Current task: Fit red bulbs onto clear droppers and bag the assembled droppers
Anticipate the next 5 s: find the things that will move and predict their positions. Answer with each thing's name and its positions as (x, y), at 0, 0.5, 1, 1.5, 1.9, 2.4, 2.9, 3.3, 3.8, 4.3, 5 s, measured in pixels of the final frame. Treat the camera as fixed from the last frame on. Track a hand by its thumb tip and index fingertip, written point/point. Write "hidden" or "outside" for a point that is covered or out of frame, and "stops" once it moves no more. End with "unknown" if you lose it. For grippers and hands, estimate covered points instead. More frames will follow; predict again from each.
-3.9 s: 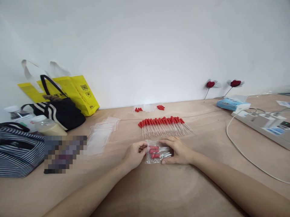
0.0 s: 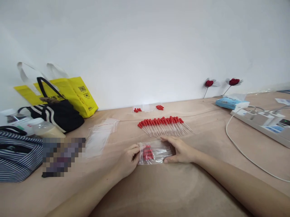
clear dropper with red bulb: hidden hidden (146, 128) (126, 144) (128, 143) (144, 147) (150, 145) (153, 145) hidden hidden hidden
left hand: (141, 152)/(146, 152) (146, 122)/(143, 123) (144, 118)/(143, 119) (120, 132)/(119, 132) (119, 137)/(118, 137) (136, 148)/(133, 146) (139, 143)/(139, 143) (143, 148)/(142, 146) (143, 144)/(144, 146) (143, 148)/(145, 146) (144, 148)/(144, 151)
right hand: (166, 164)/(160, 137) (165, 164)/(159, 139) (165, 164)/(159, 139) (165, 164)/(159, 139) (165, 164)/(159, 139) (165, 164)/(159, 139) (165, 164)/(159, 139) (165, 164)/(159, 141) (165, 163)/(159, 142) (165, 162)/(160, 150) (165, 163)/(161, 151)

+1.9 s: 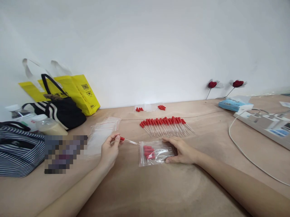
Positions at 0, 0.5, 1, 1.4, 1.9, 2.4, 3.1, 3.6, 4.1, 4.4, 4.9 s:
clear dropper with red bulb: (130, 142) (146, 146) (152, 144) (155, 145) hidden hidden hidden hidden hidden hidden hidden
left hand: (122, 135)/(120, 135) (138, 147)/(135, 145) (141, 142)/(141, 142) (145, 148)/(144, 145) (145, 143)/(145, 146) (144, 148)/(147, 145) (146, 147)/(145, 150) (147, 147)/(146, 147) (146, 147)/(146, 148) (146, 148)/(145, 150) (146, 149)/(143, 147)
right hand: (167, 164)/(161, 139) (167, 164)/(161, 138) (167, 163)/(161, 139) (167, 163)/(161, 141) (166, 162)/(161, 142) (167, 161)/(162, 150) (167, 162)/(163, 150) (167, 162)/(163, 150) (167, 160)/(164, 147) (167, 161)/(164, 147) (167, 165)/(162, 152)

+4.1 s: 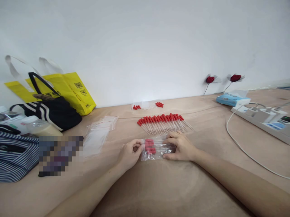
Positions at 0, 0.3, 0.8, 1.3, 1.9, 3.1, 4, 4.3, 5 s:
clear zip bag: (157, 148) (156, 148) (152, 155) (150, 162) (125, 147) (127, 127) stops
clear zip bag: hidden hidden hidden hidden hidden (101, 131) (149, 139) (163, 147) (163, 150)
left hand: (144, 146)/(144, 147) (143, 147)/(143, 149) (144, 148)/(141, 146) (148, 156)/(142, 152) (126, 141)/(122, 143) (111, 126)/(106, 127) (140, 129)/(136, 131) (151, 145)/(146, 140) (153, 153)/(150, 146)
right hand: (165, 159)/(162, 145) (165, 159)/(162, 145) (166, 163)/(160, 150) (165, 163)/(159, 151) (165, 163)/(158, 152) (165, 164)/(159, 152) (166, 140)/(159, 129) (168, 146)/(162, 138) (156, 164)/(154, 137)

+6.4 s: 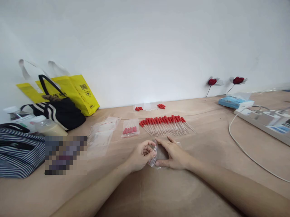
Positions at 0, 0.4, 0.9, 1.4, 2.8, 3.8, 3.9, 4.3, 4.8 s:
clear dropper with red bulb: hidden hidden hidden hidden (130, 137) (164, 153) (167, 154) (166, 152) (166, 152)
left hand: (158, 154)/(155, 147) (151, 152)/(152, 154) (151, 149)/(153, 154) (147, 144)/(152, 145) (122, 138)/(122, 136) (157, 155)/(159, 152) (158, 156)/(161, 157) (149, 146)/(152, 147) (151, 121)/(149, 120)
right hand: (156, 166)/(153, 140) (158, 165)/(154, 140) (159, 165)/(154, 140) (163, 169)/(156, 142) (164, 169)/(157, 143) (163, 167)/(156, 144) (163, 166)/(156, 143) (163, 161)/(157, 143) (162, 160)/(157, 143)

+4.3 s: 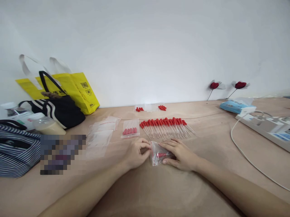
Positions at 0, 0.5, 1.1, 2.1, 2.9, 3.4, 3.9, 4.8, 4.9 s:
clear dropper with red bulb: hidden (150, 128) (133, 141) (166, 152) hidden hidden hidden hidden hidden
clear dropper with red bulb: hidden hidden hidden hidden (139, 126) (137, 146) (149, 145) stops
left hand: (149, 149)/(152, 150) (152, 122)/(149, 121) (126, 130)/(122, 131) (153, 152)/(153, 149) (141, 122)/(137, 124) (128, 144)/(124, 144) (141, 148)/(138, 145) (142, 148)/(138, 148) (143, 149)/(139, 148)
right hand: (163, 164)/(158, 145) (163, 163)/(157, 145) (163, 164)/(157, 145) (163, 163)/(158, 145) (162, 163)/(157, 146) (163, 163)/(158, 146) (160, 163)/(155, 145) (162, 162)/(157, 157) (161, 160)/(156, 160)

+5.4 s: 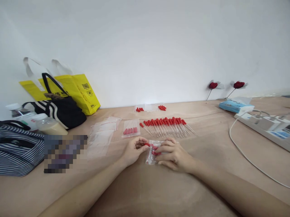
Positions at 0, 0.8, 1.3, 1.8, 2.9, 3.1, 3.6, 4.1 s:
clear dropper with red bulb: (155, 145) (158, 145) (157, 146) (160, 144) (158, 144) (159, 144) (156, 145) (156, 145)
left hand: (149, 147)/(147, 143) (151, 145)/(148, 143) (148, 153)/(147, 150) (149, 148)/(149, 144) (148, 148)/(147, 144) (146, 148)/(150, 144) (139, 139)/(142, 137) (142, 124)/(144, 125)
right hand: (161, 161)/(156, 160) (170, 171)/(161, 142) (171, 170)/(163, 142) (170, 168)/(163, 141) (167, 167)/(160, 143) (166, 166)/(160, 144) (165, 158)/(161, 146) (166, 158)/(162, 148)

